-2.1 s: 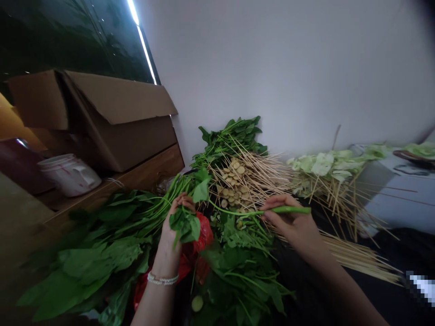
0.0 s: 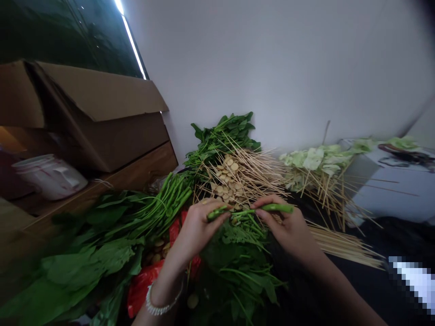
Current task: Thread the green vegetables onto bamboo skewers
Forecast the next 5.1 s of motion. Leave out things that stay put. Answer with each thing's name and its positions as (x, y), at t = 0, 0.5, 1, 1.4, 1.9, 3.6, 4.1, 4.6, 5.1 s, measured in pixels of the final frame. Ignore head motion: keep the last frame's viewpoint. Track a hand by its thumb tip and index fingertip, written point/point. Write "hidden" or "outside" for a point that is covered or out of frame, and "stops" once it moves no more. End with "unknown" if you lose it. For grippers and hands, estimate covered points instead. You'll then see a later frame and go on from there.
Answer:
short water spinach stalk: (266, 208) (260, 218) (281, 208) (247, 229) (261, 209) hidden (152, 228) hidden hidden
small bunch of green leaves: (214, 217) (208, 220) (203, 222) (196, 224) (212, 228) hidden hidden hidden hidden
left hand: (230, 214)/(234, 211) (237, 228)/(248, 221) (209, 198)/(212, 201) (191, 192)/(190, 191) (212, 200)/(216, 200) unknown
right hand: (258, 210)/(255, 208) (256, 220)/(248, 218) (268, 209)/(263, 209) (248, 241)/(252, 232) (263, 214)/(262, 216) (238, 229)/(238, 194) (243, 226)/(239, 200) (241, 229)/(237, 202) (242, 228)/(238, 203)

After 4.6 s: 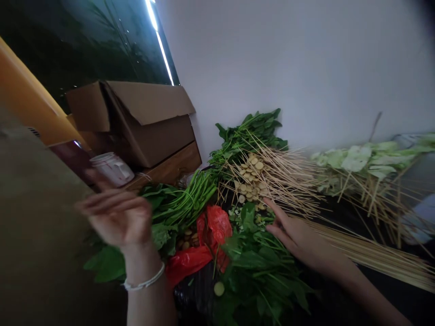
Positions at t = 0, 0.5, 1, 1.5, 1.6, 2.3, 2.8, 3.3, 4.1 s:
long thick water spinach stalk: hidden hidden (174, 180) (232, 214) (235, 217) (278, 181) (279, 189) (283, 195) (280, 212)
left hand: (119, 194)/(157, 189) (206, 202)/(205, 199) (179, 172)/(173, 159) (266, 214)/(284, 203) (271, 220)/(289, 207) (255, 237)/(269, 230) (253, 231)/(262, 223) (243, 201)/(248, 194) (207, 183)/(212, 185)
right hand: (269, 226)/(265, 199) (270, 225)/(265, 200) (271, 225)/(265, 200) (270, 220)/(260, 209) (271, 218)/(259, 210) (322, 184)/(308, 183) (320, 186)/(305, 187) (319, 188)/(302, 192) (298, 192)/(291, 205)

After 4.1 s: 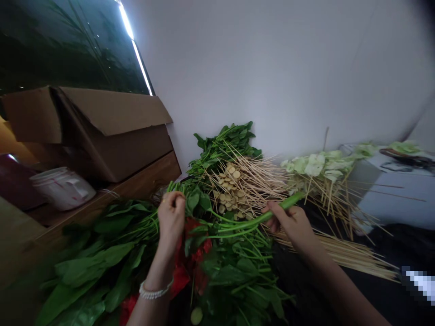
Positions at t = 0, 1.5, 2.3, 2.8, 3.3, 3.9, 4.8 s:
long thick water spinach stalk: (253, 223) (254, 223) (261, 214) (257, 212) (255, 216) (251, 219) (251, 212)
handful of green leaf sprigs: hidden hidden hidden hidden (180, 227) (198, 229) (205, 246)
left hand: (180, 198)/(187, 200) (197, 193)/(204, 197) (215, 218)/(216, 217) (211, 216)/(215, 219) (177, 199)/(175, 206) (236, 229)/(241, 221) (196, 206)/(199, 216)
right hand: (267, 202)/(262, 214) (268, 201)/(265, 216) (288, 191)/(282, 203) (280, 193)/(276, 206) (277, 197)/(268, 201) (260, 208)/(258, 216) (266, 204)/(263, 211)

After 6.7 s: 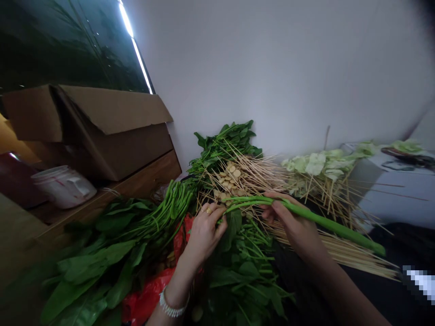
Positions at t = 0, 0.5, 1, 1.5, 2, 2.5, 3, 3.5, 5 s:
long thick water spinach stalk: (289, 206) (292, 208) (286, 220) (281, 226) (288, 215) (300, 203) (303, 205) (296, 207) (292, 199)
handful of green leaf sprigs: (203, 229) (199, 219) (212, 216) (211, 201) (198, 208) hidden hidden hidden (201, 237)
left hand: (224, 216)/(230, 214) (191, 201)/(193, 205) (247, 216)/(251, 202) (248, 216)/(253, 208) (203, 188)/(209, 190) (207, 203)/(206, 204) (223, 221)/(221, 219) (200, 205)/(206, 208) (209, 204)/(214, 208)
right hand: (273, 203)/(268, 191) (271, 201)/(265, 199) (261, 210)/(254, 201) (257, 213)/(251, 210) (266, 205)/(260, 204) (286, 194)/(278, 196) (285, 196)/(278, 195) (280, 197)/(272, 201) (277, 200)/(274, 202)

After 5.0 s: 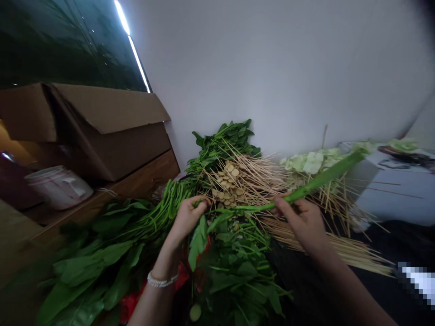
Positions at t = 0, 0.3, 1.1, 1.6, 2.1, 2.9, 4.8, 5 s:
long thick water spinach stalk: (289, 198) (290, 194) (290, 203) (280, 215) (298, 211) (289, 227) hidden hidden
left hand: (207, 204)/(212, 208) (204, 201)/(208, 200) (236, 206)/(239, 211) (226, 209)/(222, 219) (187, 271)/(201, 247) (235, 214)/(236, 229) (174, 181)/(177, 183) (175, 190)/(175, 193)
right hand: (274, 199)/(272, 201) (286, 190)/(282, 195) (265, 204)/(262, 198) (252, 214)/(248, 208) (268, 206)/(264, 200) (254, 217)/(245, 212) (242, 237)/(243, 247) (243, 236)/(245, 245)

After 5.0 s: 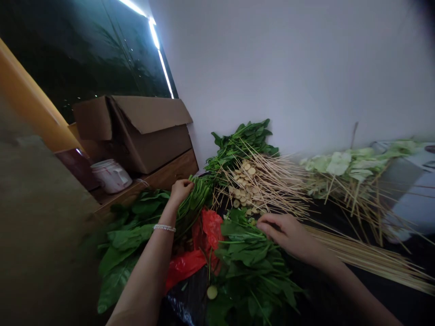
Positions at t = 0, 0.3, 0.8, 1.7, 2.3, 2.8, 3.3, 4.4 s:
slender water spinach stalk: hidden hidden (257, 190) (276, 208) (274, 208) (291, 196) (270, 194) (271, 196)
left hand: (197, 183)/(196, 186) (195, 200)/(194, 200) (249, 194)/(259, 190) (268, 213)/(282, 204) (261, 210)/(273, 201) (193, 272)/(202, 260) (248, 210)/(254, 204) (255, 225)/(262, 230)
right hand: (259, 225)/(260, 235) (260, 224)/(260, 233) (272, 207)/(265, 195) (271, 217)/(262, 215) (276, 216)/(273, 218) (332, 201)/(329, 197) (314, 201)/(311, 198) (301, 198)/(302, 195)

